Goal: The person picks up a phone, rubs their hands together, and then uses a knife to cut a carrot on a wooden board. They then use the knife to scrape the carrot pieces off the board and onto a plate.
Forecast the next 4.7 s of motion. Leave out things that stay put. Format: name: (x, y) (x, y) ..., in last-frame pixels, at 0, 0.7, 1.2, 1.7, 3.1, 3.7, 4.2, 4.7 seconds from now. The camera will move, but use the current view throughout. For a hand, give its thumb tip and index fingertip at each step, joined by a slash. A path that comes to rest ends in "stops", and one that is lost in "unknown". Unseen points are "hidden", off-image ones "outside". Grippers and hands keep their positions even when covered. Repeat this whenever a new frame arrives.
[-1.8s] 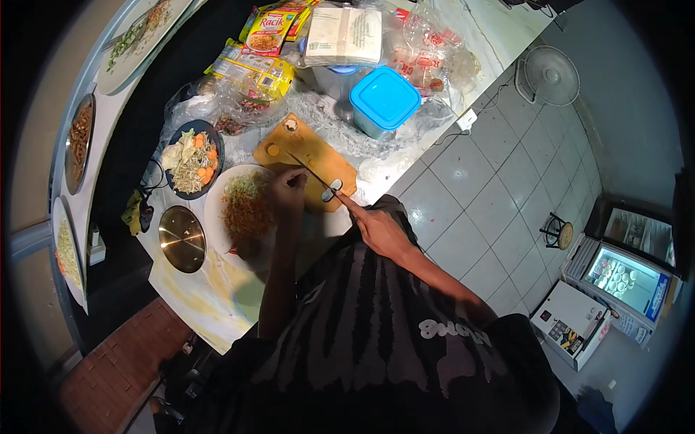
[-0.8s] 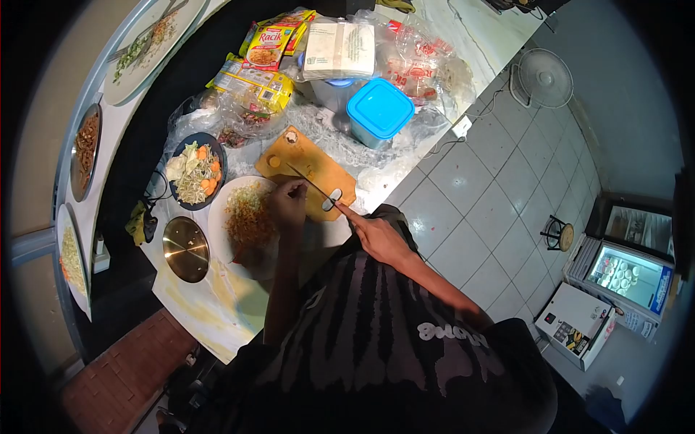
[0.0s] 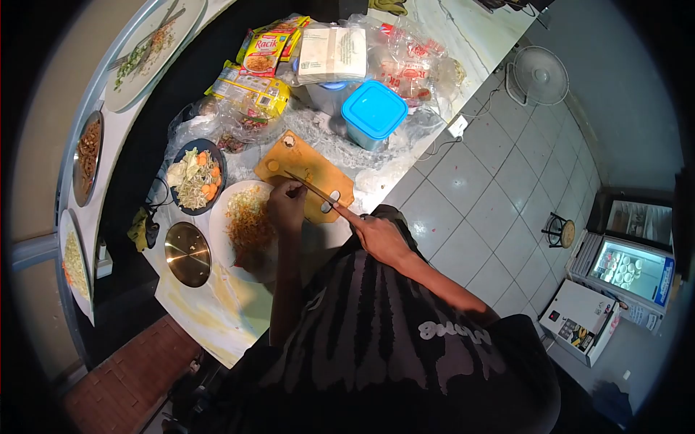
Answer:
kitchen knife: (327, 200) (347, 184) (344, 182) (353, 184) (337, 163) (330, 164) (328, 165) (332, 169)
left hand: (304, 183)/(299, 181) (304, 183)/(297, 173) (309, 184)/(306, 166) (318, 178)/(313, 167) (299, 187)/(297, 182) (294, 188)/(292, 183) (291, 190)/(291, 183) (293, 196)/(292, 181)
right hand: (357, 224)/(339, 198) (365, 202)/(357, 179) (365, 197)/(355, 177) (372, 200)/(363, 180) (358, 160)/(339, 156) (353, 161)/(332, 158) (354, 161)/(331, 158) (354, 168)/(334, 162)

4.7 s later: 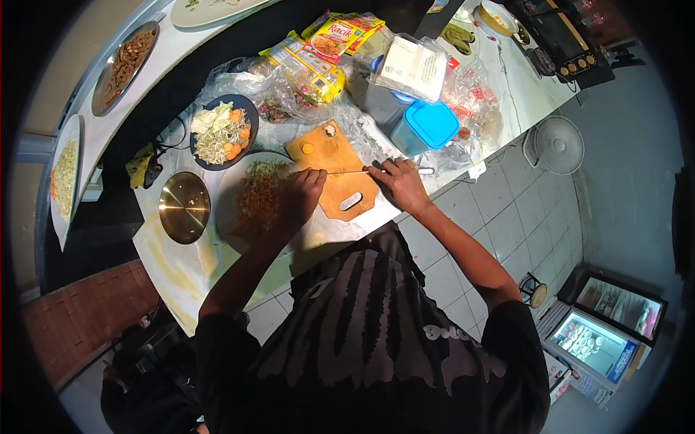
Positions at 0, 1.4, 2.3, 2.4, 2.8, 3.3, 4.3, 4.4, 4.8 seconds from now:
kitchen knife: (364, 171) (366, 179) (375, 175) (374, 178) (363, 192) (338, 202) (373, 187) (372, 192) (367, 196)
carrot pieces: (336, 170) (340, 175) (340, 175) (340, 175) (348, 176) (314, 194) hidden hidden hidden
left hand: (318, 184)/(321, 170) (317, 187)/(325, 171) (333, 184)/(326, 154) (335, 183)/(330, 153) (341, 175)/(344, 155) (349, 219)/(332, 183) (345, 181)/(344, 152) stops
right hand: (384, 178)/(368, 166) (383, 184)/(367, 173) (391, 190)/(386, 166) (389, 194)/(384, 170) (379, 205)/(372, 183) (356, 212)/(340, 191) (391, 207)/(386, 184) (387, 209)/(384, 185) (380, 213)/(377, 189)

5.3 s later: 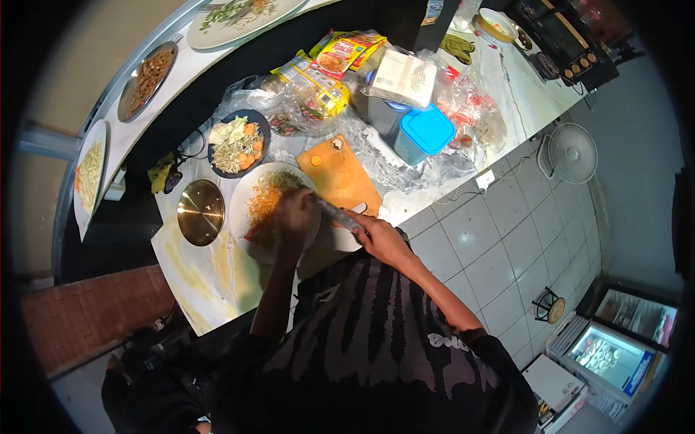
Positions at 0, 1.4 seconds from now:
kitchen knife: (345, 220) (373, 210)
left hand: (307, 195)/(311, 187) (344, 191)/(341, 184)
right hand: (359, 227)/(349, 206) (390, 225)/(383, 203)

